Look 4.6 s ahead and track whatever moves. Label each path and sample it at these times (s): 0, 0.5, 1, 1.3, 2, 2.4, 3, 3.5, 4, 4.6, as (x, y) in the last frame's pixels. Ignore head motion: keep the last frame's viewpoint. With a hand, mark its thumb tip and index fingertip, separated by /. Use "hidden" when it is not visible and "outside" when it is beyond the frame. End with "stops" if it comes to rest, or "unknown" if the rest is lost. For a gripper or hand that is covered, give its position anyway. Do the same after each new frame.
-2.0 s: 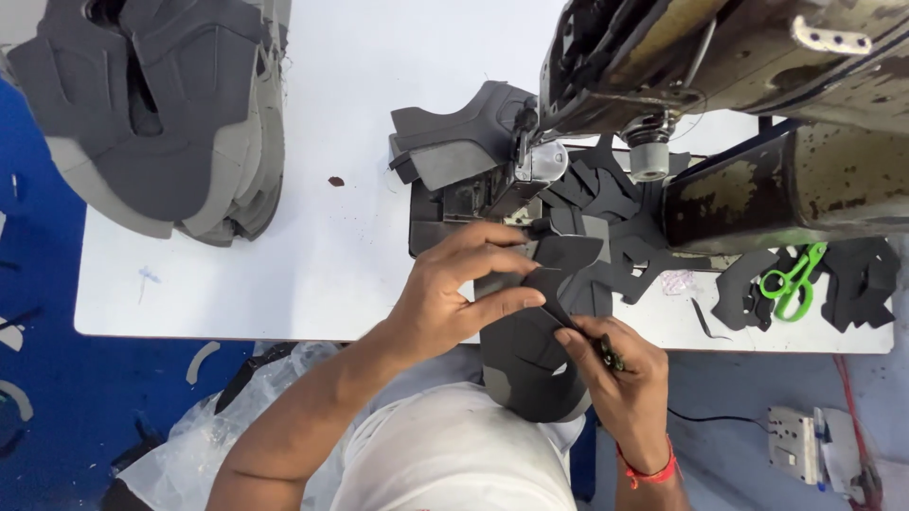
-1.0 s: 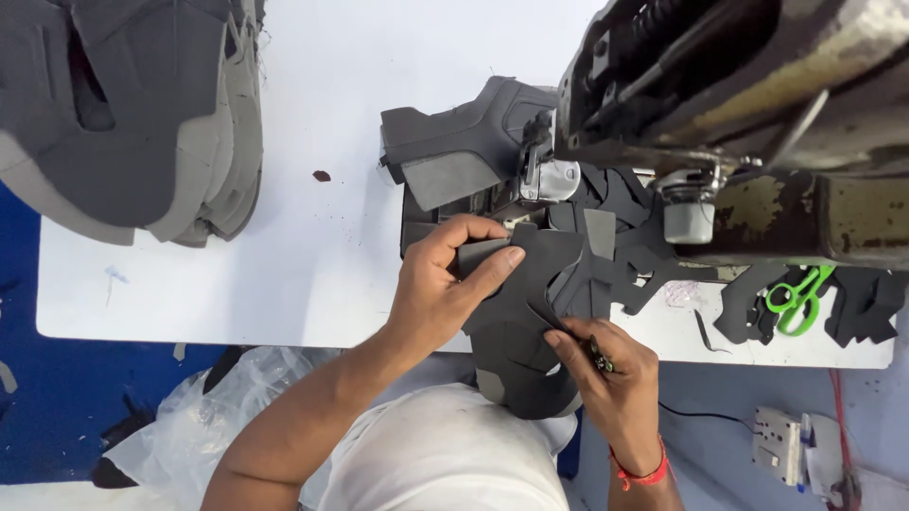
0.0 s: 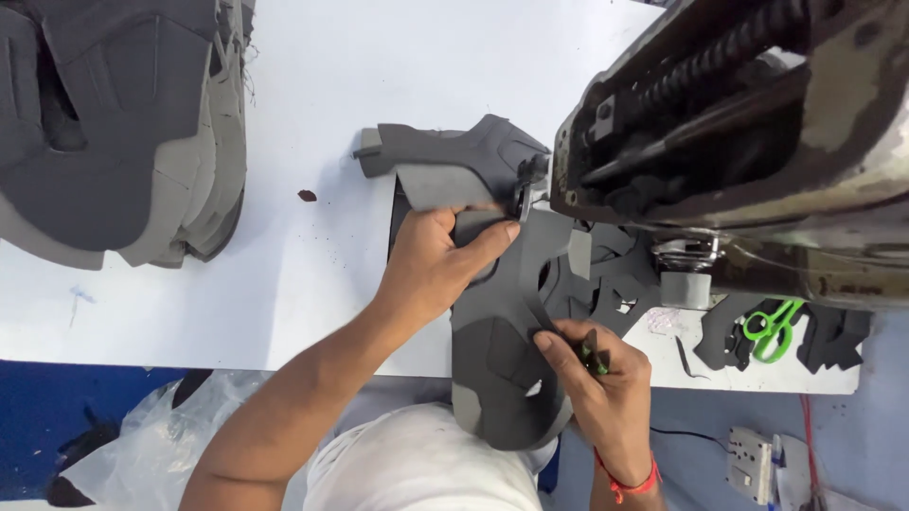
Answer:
green-handled thread snips: (592, 356) (595, 330) (593, 284) (566, 279) (562, 269) (560, 294) (562, 260) (642, 321) (623, 400) (581, 446)
gray and black shoe upper: (511, 326) (499, 315) (491, 287) (456, 269) (438, 295) (440, 291) (439, 253) (517, 291) (507, 296) (532, 288)
gray and black shoe upper: (457, 159) (457, 159) (457, 159) (457, 159) (457, 159) (457, 159) (457, 159) (457, 159) (457, 159) (485, 35)
left hand: (514, 229)/(509, 223) (482, 272)/(456, 212) (480, 214)/(461, 162) (495, 173)/(491, 163) (503, 233)/(473, 182) (501, 245)/(479, 180) (501, 212)/(498, 130) (479, 219)/(457, 183) (478, 214)/(455, 177) (465, 86)/(432, 98)
right hand: (545, 339)/(550, 331) (543, 318)/(545, 307) (542, 274)/(542, 272) (516, 264)/(512, 285) (516, 258)/(505, 267) (516, 274)/(501, 278) (521, 232)/(502, 248) (613, 300)/(621, 289) (581, 358)/(601, 339) (567, 367)/(575, 352)

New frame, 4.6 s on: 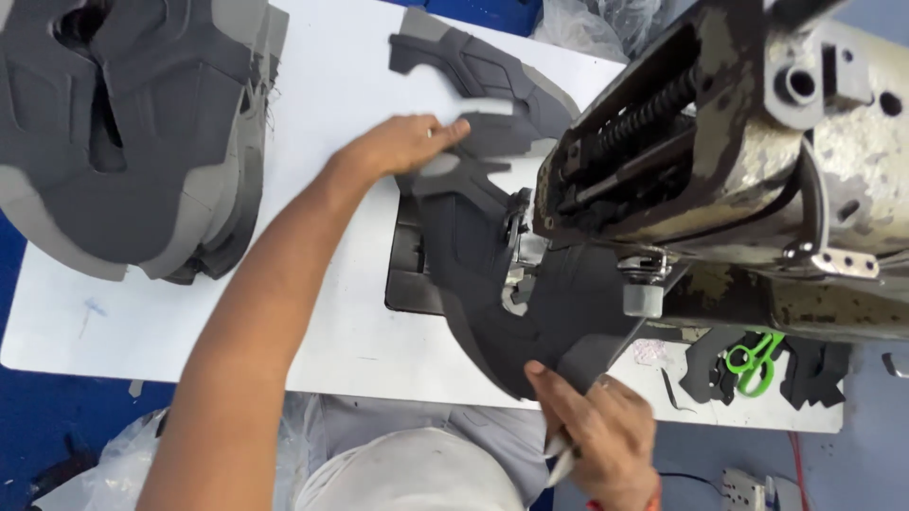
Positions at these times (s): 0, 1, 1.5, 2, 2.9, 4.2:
green-handled thread snips: (562, 457) (452, 337) (425, 382) (401, 423) (597, 311) (591, 284)
gray and black shoe upper: (518, 305) (529, 370) (529, 370) (529, 370) (521, 292) (512, 234)
gray and black shoe upper: (483, 88) (278, 137) (297, 118) (424, 68) (373, 92) (373, 92)
left hand: (464, 130)/(435, 139) (319, 289)/(265, 262) (342, 349)/(312, 300) (341, 151)/outside (486, 323)/(480, 253) (502, 281)/(513, 153)
right hand: (551, 384)/(558, 367) (406, 338)/(455, 306) (361, 331)/(406, 312) (356, 456)/(405, 384) (550, 295)/(567, 259) (553, 266)/(556, 248)

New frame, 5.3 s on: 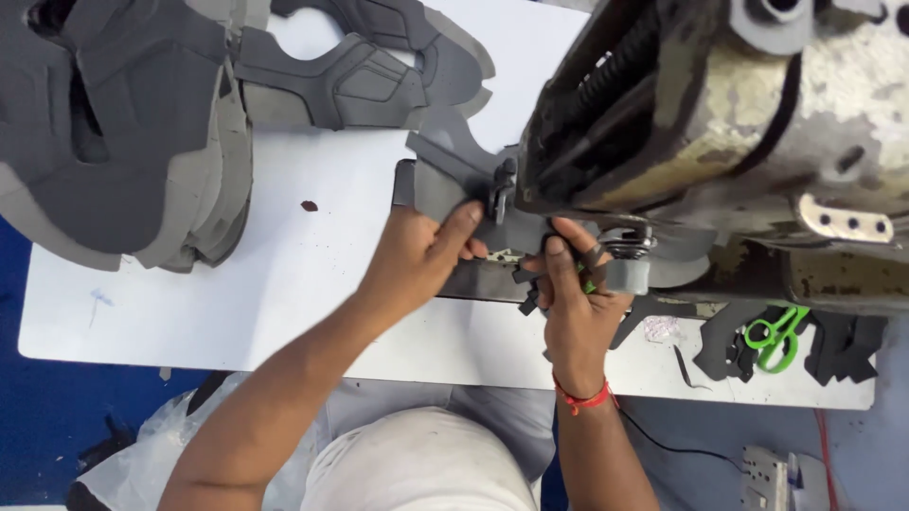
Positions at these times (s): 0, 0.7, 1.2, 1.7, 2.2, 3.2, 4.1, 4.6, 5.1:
green-handled thread snips: (592, 273) (595, 306) (566, 336) (536, 369) (543, 380) (516, 397) (600, 349) (624, 241) (785, 418)
gray and black shoe upper: (504, 206) (481, 172) (464, 196) (477, 283) (477, 283) (477, 283) (477, 283) (438, 148) (459, 150)
gray and black shoe upper: (97, 153) (97, 153) (97, 153) (97, 153) (97, 153) (88, 157) (486, 411) (487, 451) (491, 375)
black Y-shaped overlay piece: hidden hidden hidden (489, 381) (397, 334) (466, 371) hidden hidden (738, 327)
left hand: (477, 208)/(480, 225) (461, 197)/(470, 228) (471, 208)/(480, 245) (512, 337)/(538, 346) (375, 306)/(405, 315) outside outside/(420, 473) outside/(426, 478) (466, 394)/(472, 342)
right hand: (558, 245)/(559, 224) (576, 290)/(580, 280) (630, 183)/(627, 180) (541, 391)/(523, 372) (509, 360)/(517, 324) (492, 392)/(475, 378) (657, 312)/(598, 328) (602, 206)/(589, 221) (745, 381)/(757, 356)

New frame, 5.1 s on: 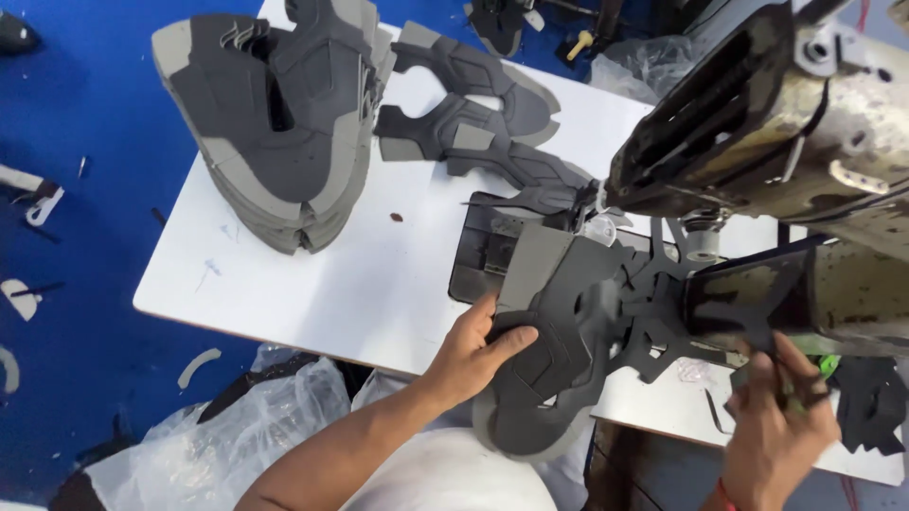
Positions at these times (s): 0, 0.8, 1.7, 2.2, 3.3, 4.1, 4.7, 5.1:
green-handled thread snips: (798, 390) (730, 442) (646, 370) (632, 376) (614, 376) (604, 360) (626, 376) (631, 387)
black Y-shaped overlay piece: (753, 315) (685, 344) (530, 285) (519, 283) (547, 300) (540, 291) (508, 293) (508, 290)
left hand: (534, 336)/(538, 303) (525, 323)/(526, 285) (511, 306)/(512, 297) (496, 298)/(495, 278) (527, 314)/(516, 315) (525, 299)/(524, 295) (521, 318)/(514, 304) (521, 317)/(512, 302)
right hand: (762, 359)/(770, 342) (686, 408)/(695, 397) (619, 343)/(612, 331) (599, 358)/(610, 344) (572, 358)/(574, 333) (562, 343)/(563, 336) (591, 354)/(583, 349) (595, 365)/(590, 358)

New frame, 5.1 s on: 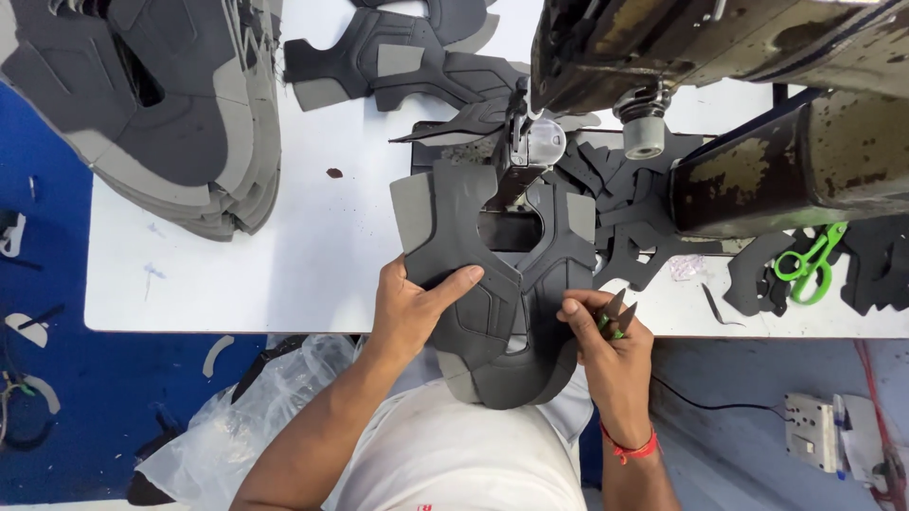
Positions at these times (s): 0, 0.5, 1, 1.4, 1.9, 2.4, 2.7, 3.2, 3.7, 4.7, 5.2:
green-handled thread snips: (614, 319) (664, 318) (571, 305) (569, 306) (570, 293) (578, 299) (591, 317) (603, 338) (597, 336) (591, 322) (589, 322)
gray and black shoe upper: (500, 291) (499, 290) (499, 289) (497, 292) (497, 294) (501, 292) (517, 293) (520, 308) (524, 303) (519, 297) (517, 297)
black Y-shaped overlay piece: (457, 244) (449, 243) (463, 244) (464, 247) (478, 249) (487, 246) (504, 253) (519, 272) (514, 264) stops
left hand: (476, 272)/(467, 255) (466, 269)/(461, 249) (478, 272)/(472, 252) (479, 274)/(472, 252) (483, 280)/(479, 264) (476, 267)/(474, 246) (487, 268)/(478, 227) (502, 266)/(498, 249) (494, 240)/(481, 204) (493, 238)/(487, 222) (494, 236)/(489, 231)
right hand: (571, 304)/(566, 295) (619, 299)/(611, 290) (536, 297)/(525, 278) (532, 298)/(520, 277) (517, 293)/(516, 279) (525, 294)/(524, 279) (539, 303)/(548, 288) (552, 320)/(563, 306) (546, 319)/(556, 306) stops

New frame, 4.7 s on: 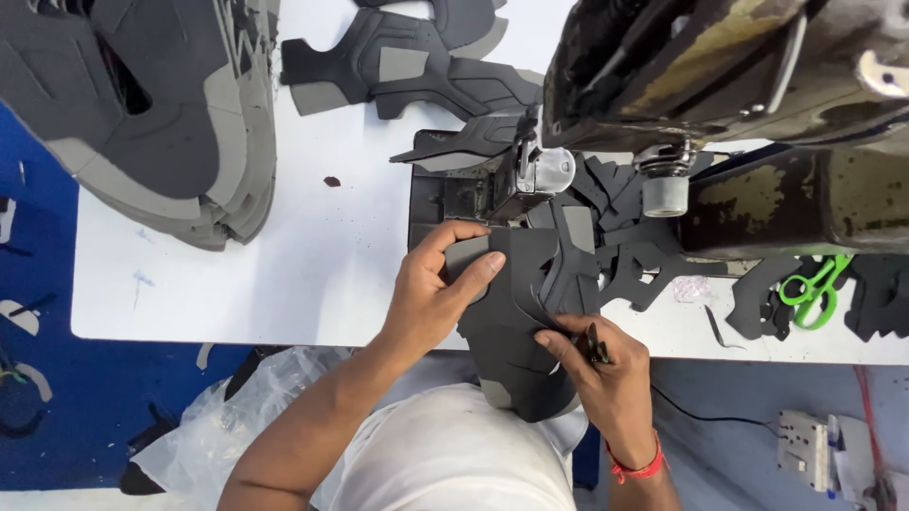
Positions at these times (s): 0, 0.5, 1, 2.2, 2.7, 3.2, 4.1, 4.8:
green-handled thread snips: (595, 346) (592, 346) (598, 324) (585, 318) (589, 338) (593, 329) (595, 286) (599, 286)
gray and black shoe upper: (523, 319) (520, 319) (526, 311) (523, 318) (522, 324) (522, 300) (520, 267) (522, 273)
black Y-shaped overlay piece: (514, 281) (514, 282) (514, 280) (504, 285) (514, 288) (521, 262) (522, 228) (528, 229)
left hand: (499, 260)/(493, 241) (500, 259)/(494, 251) (514, 302)/(507, 268) (504, 312)/(495, 277) (508, 295)/(500, 263) (509, 233)/(502, 236) (518, 176)/(504, 177) (519, 176)/(507, 171)
right hand: (542, 338)/(556, 323) (543, 339)/(553, 328) (546, 322)/(554, 319) (541, 321)/(537, 316) (536, 334)/(545, 329) (539, 319)/(551, 313) (543, 280)/(550, 279) (546, 278)/(552, 279)

